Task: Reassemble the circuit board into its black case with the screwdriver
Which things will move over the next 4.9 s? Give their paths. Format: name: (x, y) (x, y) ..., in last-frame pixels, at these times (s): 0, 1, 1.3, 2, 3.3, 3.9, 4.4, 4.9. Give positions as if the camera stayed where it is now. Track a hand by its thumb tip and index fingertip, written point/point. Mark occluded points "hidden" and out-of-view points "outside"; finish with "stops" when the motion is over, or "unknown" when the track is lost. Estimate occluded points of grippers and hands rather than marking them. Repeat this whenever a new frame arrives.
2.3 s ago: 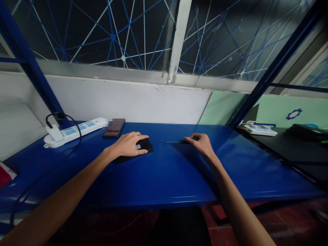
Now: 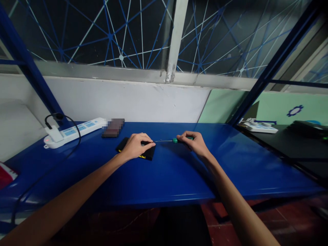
green and black screwdriver: (174, 141) (175, 141) (175, 141) (173, 139) (180, 136) stops
left hand: (156, 144)/(155, 145) (154, 144)/(155, 145) (154, 144)/(154, 146) (153, 144)/(154, 146) (152, 162)/(158, 141) (154, 162)/(158, 142) (157, 162)/(158, 143) (157, 161)/(158, 143)
right hand: (178, 136)/(182, 142) (177, 137)/(182, 142) (177, 138)/(182, 141) (177, 140)/(180, 135) (183, 132)/(186, 136) stops

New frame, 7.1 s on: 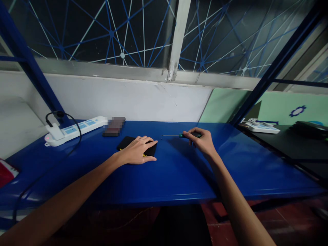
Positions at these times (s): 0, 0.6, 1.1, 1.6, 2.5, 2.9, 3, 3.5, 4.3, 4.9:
green and black screwdriver: (181, 135) (181, 136) (181, 136) (182, 136) (179, 137) (178, 137) (178, 137) (176, 139) (173, 143) (173, 143)
left hand: (157, 159)/(159, 141) (157, 159)/(159, 141) (158, 158)/(158, 141) (157, 157)/(158, 139) (157, 151)/(157, 135) (158, 152)/(158, 135) (158, 152)/(158, 135) (157, 153)/(156, 137) (156, 158)/(156, 140) (156, 158)/(156, 141)
right hand: (184, 132)/(187, 136) (184, 132)/(187, 136) (184, 132)/(187, 137) (184, 132)/(187, 136) (181, 133)/(185, 137) (181, 134)/(184, 137) (181, 134)/(184, 137) (179, 135)/(182, 140) (177, 141)/(179, 145) (177, 143)/(182, 145)

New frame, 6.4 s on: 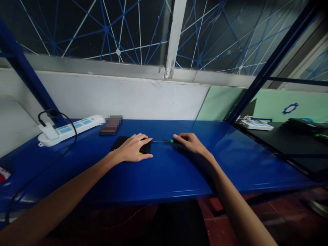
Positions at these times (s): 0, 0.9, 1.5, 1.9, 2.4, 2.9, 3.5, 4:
right hand: (174, 136)/(181, 143) (175, 136)/(179, 143) (174, 142)/(178, 140) (174, 140)/(180, 141) (174, 137)/(179, 144) (174, 142)/(179, 140) (173, 139)/(178, 144) (173, 144)/(178, 140)

